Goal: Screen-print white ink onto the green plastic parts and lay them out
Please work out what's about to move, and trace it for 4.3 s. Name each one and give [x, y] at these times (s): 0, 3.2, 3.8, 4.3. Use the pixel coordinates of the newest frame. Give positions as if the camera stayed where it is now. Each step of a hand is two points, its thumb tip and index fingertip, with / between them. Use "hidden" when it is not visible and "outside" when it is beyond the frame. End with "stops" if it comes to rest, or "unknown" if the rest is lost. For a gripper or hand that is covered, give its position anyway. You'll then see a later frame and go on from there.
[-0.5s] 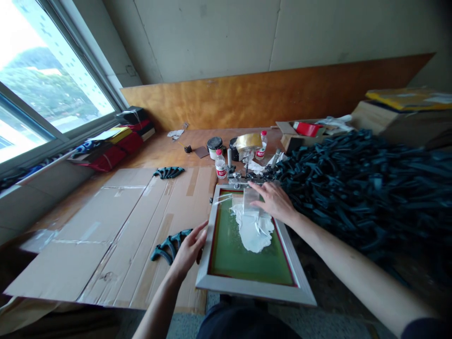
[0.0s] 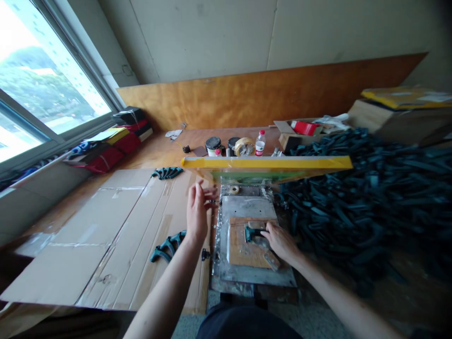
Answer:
hinged screen-printing frame with green mesh: [258, 171] [254, 230] [248, 238] [247, 238]
small ink-covered squeegee: hidden [251, 188] [259, 213] [256, 228]
left hand: [204, 191]/[214, 192] [202, 216]/[211, 220] [211, 242]/[211, 235] [212, 243]/[212, 236]
right hand: [262, 232]/[266, 235] [283, 208]/[278, 205] [259, 215]/[257, 215] [260, 236]/[258, 239]

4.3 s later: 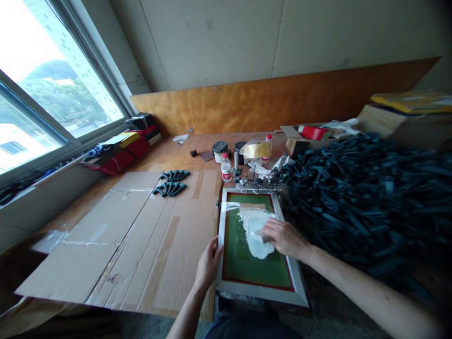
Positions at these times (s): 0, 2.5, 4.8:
hinged screen-printing frame with green mesh: [257, 241] [265, 237] [267, 173]
small ink-covered squeegee: [265, 233] [261, 197] [261, 197]
left hand: [220, 246]/[219, 239] [212, 223]/[219, 226] unknown
right hand: [270, 240]/[267, 243] [290, 223]/[282, 221] [312, 243]/[302, 241]

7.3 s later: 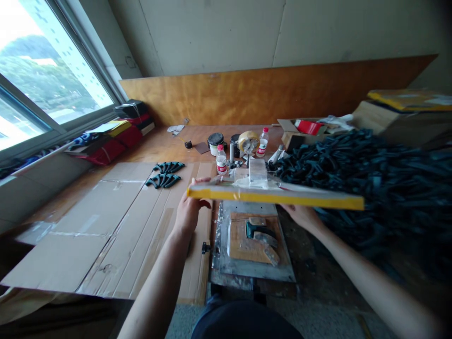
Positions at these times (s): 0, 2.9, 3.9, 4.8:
hinged screen-printing frame with green mesh: [263, 191] [241, 167] [254, 229] [248, 232]
small ink-covered squeegee: [258, 171] [258, 171] [258, 171] [256, 237]
green plastic handle: [257, 230] [171, 253] stops
left hand: [195, 181]/[209, 184] [174, 241]/[173, 234] [209, 220]/[213, 223] [214, 237]/[212, 229]

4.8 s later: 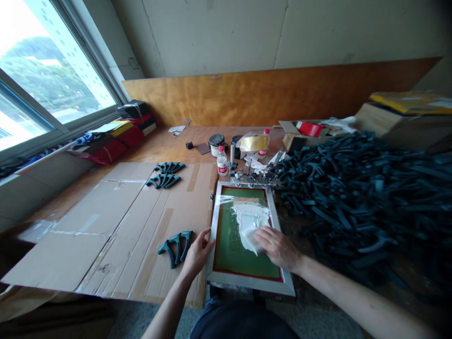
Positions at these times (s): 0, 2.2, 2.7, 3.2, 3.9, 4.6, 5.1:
hinged screen-printing frame with green mesh: [248, 234] [265, 170] [247, 233] [247, 232] [261, 201] [269, 165] [269, 165]
small ink-covered squeegee: [256, 239] hidden [255, 205] [254, 233] [258, 174] stops
green plastic handle: hidden [254, 232] hidden hidden [258, 232] [213, 241] [180, 254]
left hand: [214, 239]/[211, 230] [192, 167]/[211, 176] [213, 235]/[210, 227] [212, 236]/[211, 229] [198, 187]/[209, 192] [220, 240]/[225, 246] unknown
right hand: [265, 240]/[255, 240] [266, 234]/[255, 230] [257, 212]/[255, 205] [262, 235]/[257, 238] [283, 198]/[284, 197] [256, 245]/[249, 242] unknown

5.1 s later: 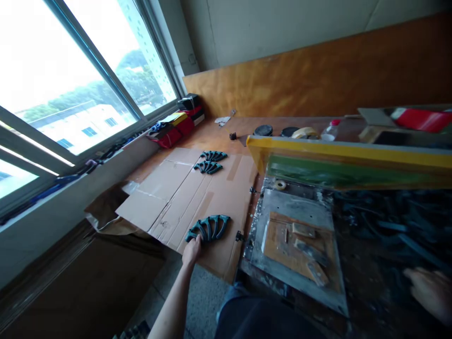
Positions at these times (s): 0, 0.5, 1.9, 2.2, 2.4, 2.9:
hinged screen-printing frame with green mesh: [339, 165] [339, 165] [335, 157] [307, 229] [300, 239] [291, 236]
small ink-covered squeegee: [314, 175] [314, 175] [314, 175] [314, 175] [304, 205] [303, 225]
green plastic handle: [223, 225] [224, 224] [212, 182] stops
green plastic handle: [215, 226] [216, 223] [207, 181] stops
green plastic handle: [208, 228] [208, 225] [203, 180] stops
green plastic handle: [201, 231] [202, 227] [198, 179] stops
green plastic handle: [218, 233] [193, 234] [193, 180] stops
green plastic handle: hidden [344, 244] [293, 233] hidden hidden hidden

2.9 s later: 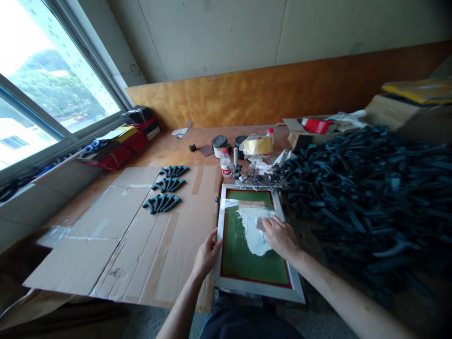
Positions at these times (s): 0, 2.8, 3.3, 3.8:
hinged screen-printing frame with green mesh: [254, 239] [270, 173] [256, 241] [253, 238]
small ink-covered squeegee: [263, 224] hidden [258, 203] [268, 248]
left hand: [220, 239]/[217, 231] [199, 168]/[210, 185] [218, 239]/[216, 229] [218, 241]/[217, 232]
right hand: [269, 228]/[265, 230] [276, 242]/[261, 236] [287, 211]/[284, 203] [274, 244]/[269, 249]

